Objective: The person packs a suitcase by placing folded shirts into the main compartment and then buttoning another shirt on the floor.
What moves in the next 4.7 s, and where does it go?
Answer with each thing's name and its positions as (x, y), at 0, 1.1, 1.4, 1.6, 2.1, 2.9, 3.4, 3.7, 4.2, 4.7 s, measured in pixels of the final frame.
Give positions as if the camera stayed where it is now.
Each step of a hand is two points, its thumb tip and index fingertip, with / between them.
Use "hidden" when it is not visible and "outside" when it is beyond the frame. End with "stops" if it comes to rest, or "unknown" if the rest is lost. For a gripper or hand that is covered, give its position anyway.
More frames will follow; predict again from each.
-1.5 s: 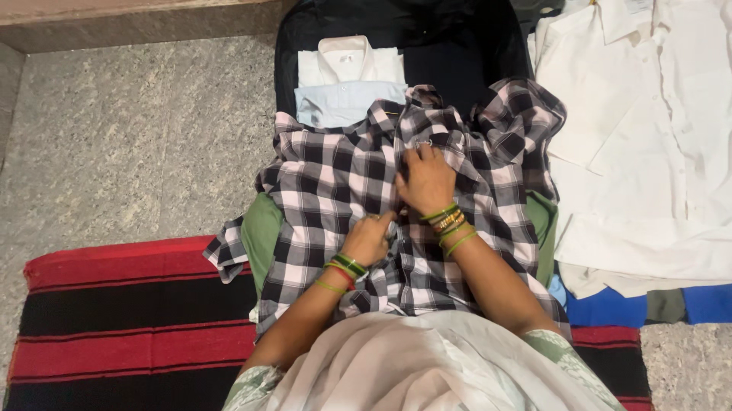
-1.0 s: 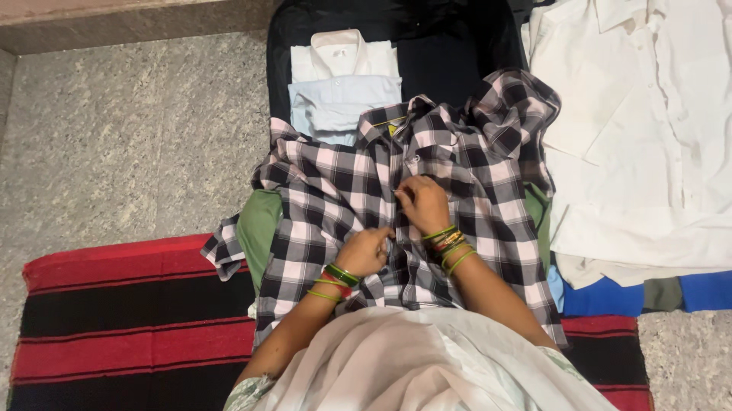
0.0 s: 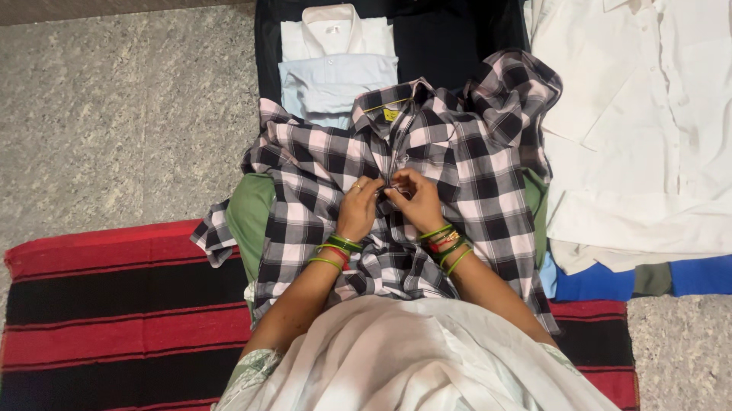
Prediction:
pink and black plaid shirt: (391, 196) (389, 198) (389, 196) (389, 197) (384, 207) (387, 211) (382, 281) (387, 150) (403, 224) (373, 206)
left hand: (373, 193)/(381, 181) (371, 195)/(380, 182) (372, 193)/(380, 181) (371, 194)/(381, 182) (352, 234)/(360, 223) (281, 118)/(278, 106) (171, 166)/(167, 167) outside (250, 284)/(243, 259) (287, 233)/(270, 232)
right hand: (390, 192)/(395, 181) (390, 188)/(395, 183) (394, 183)/(398, 182) (398, 181)/(402, 180) (412, 260)/(418, 256) (465, 104)/(458, 90) (667, 136)/(676, 128) outside (569, 234)/(563, 210) (338, 135)/(337, 132)

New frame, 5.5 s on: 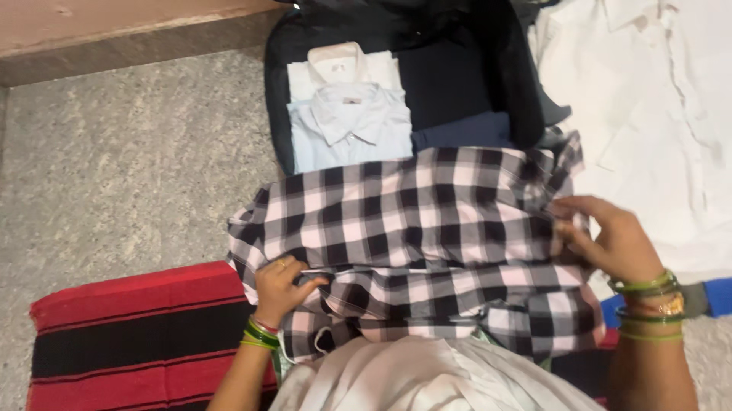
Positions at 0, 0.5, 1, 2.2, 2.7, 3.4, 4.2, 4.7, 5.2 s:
pink and black plaid shirt: (412, 245) (422, 246) (426, 166) (416, 187) (413, 175) (406, 178) (404, 173) stops
left hand: (326, 280)/(304, 271) (266, 287)/(266, 277) outside (376, 261)/(366, 251) (374, 257)/(378, 257) (386, 246)/(385, 246) (407, 237)/(407, 235) (408, 241)/(409, 236) (406, 245)/(405, 242)
right hand: (557, 234)/(554, 205) (609, 267)/(598, 249) outside (488, 257)/(491, 235) (452, 246)/(452, 248) (443, 259)/(448, 256) (416, 242)/(419, 239) (419, 243)/(417, 242) (413, 250)/(417, 246)

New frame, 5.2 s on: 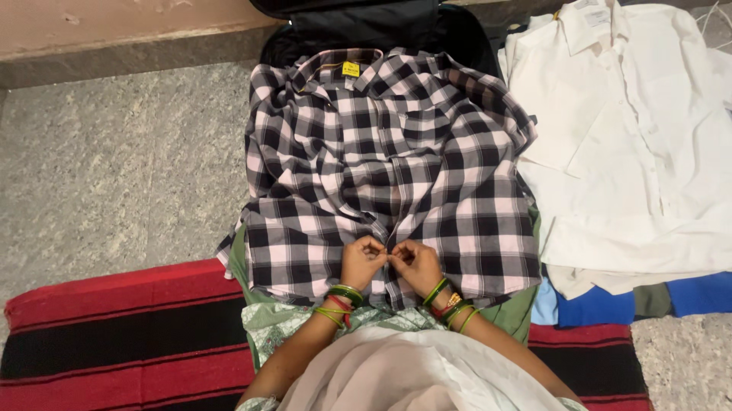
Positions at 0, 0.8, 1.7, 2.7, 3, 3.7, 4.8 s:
pink and black plaid shirt: (387, 183) (386, 189) (383, 217) (382, 216) (385, 204) stops
left hand: (385, 253)/(384, 251) (280, 278)/(248, 259) (254, 290)/(240, 274) (368, 247)/(368, 242) (379, 235)/(380, 231) (380, 234)/(379, 232) (380, 231)/(375, 225)
right hand: (391, 257)/(395, 254) (513, 248)/(535, 224) (514, 289)/(520, 264) (391, 243)/(398, 228) (397, 237)/(401, 225) (394, 233)/(396, 227) (390, 232)/(401, 229)

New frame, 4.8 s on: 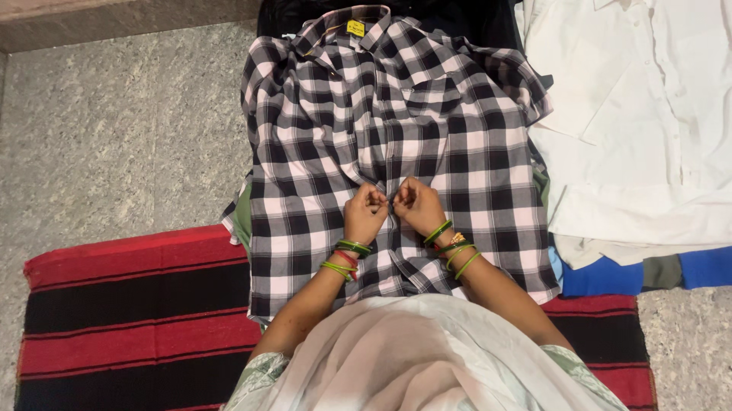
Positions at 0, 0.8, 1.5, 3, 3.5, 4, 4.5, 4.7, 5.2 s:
left hand: (385, 202)/(380, 196) (401, 285)/(406, 260) (404, 292)/(420, 265) (380, 189)/(371, 175) (377, 183)/(375, 180) (380, 185)/(378, 182) stops
right hand: (396, 204)/(406, 200) (404, 243)/(406, 239) (368, 182)/(370, 166) (396, 186)/(399, 175) (390, 187)/(395, 182) (390, 188)/(392, 181) (387, 190)/(388, 186) stops

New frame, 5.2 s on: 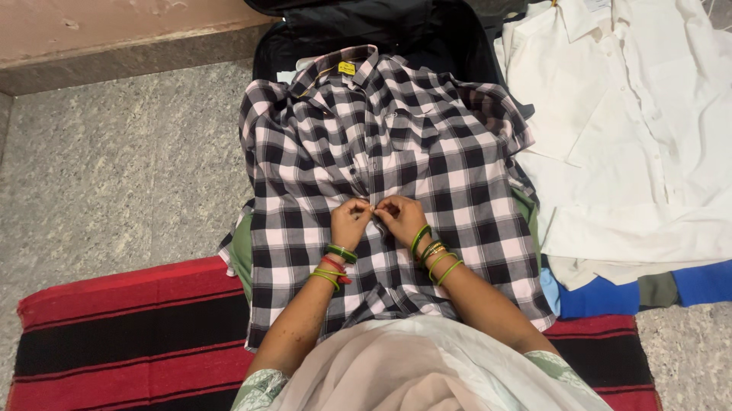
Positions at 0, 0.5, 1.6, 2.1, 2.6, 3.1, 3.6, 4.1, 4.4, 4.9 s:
pink and black plaid shirt: (387, 200) (386, 200) (387, 199) (387, 197) (386, 198) (386, 200) (380, 203) (381, 228) (380, 226) (389, 218)
left hand: (372, 206)/(370, 206) (371, 206)/(370, 207) (362, 215)/(380, 201) (355, 214)/(379, 196) (353, 214)/(377, 193) (283, 206)/(281, 196) (241, 242)/(233, 243) (249, 294)/(226, 265) (390, 299)/(391, 270) (406, 304)/(420, 289)
right hand: (377, 210)/(380, 207) (376, 211)/(381, 206) (371, 223)/(375, 207) (372, 224)/(377, 200) (372, 225)/(378, 205) (427, 185)/(434, 172) (530, 190)/(538, 189) (527, 279)/(529, 268) (402, 213)/(398, 188) (370, 131)/(385, 102)

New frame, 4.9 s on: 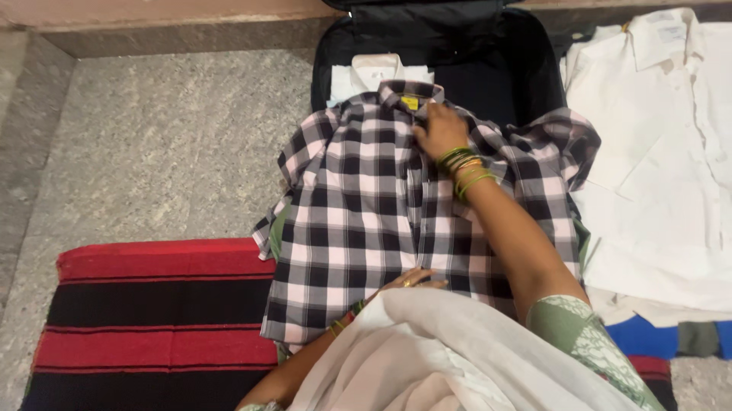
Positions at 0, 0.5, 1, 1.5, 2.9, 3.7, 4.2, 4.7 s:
left hand: (427, 305)/(442, 292) (425, 302)/(438, 290) (423, 297)/(438, 287) (420, 303)/(435, 290) (411, 220)/(411, 217) (415, 224)/(414, 219) (412, 225)/(409, 221) (411, 224)/(408, 206)
right hand: (412, 127)/(431, 99) (392, 160)/(399, 153) (423, 167)/(422, 164) (420, 228)/(407, 221) (421, 221)/(426, 207) stops

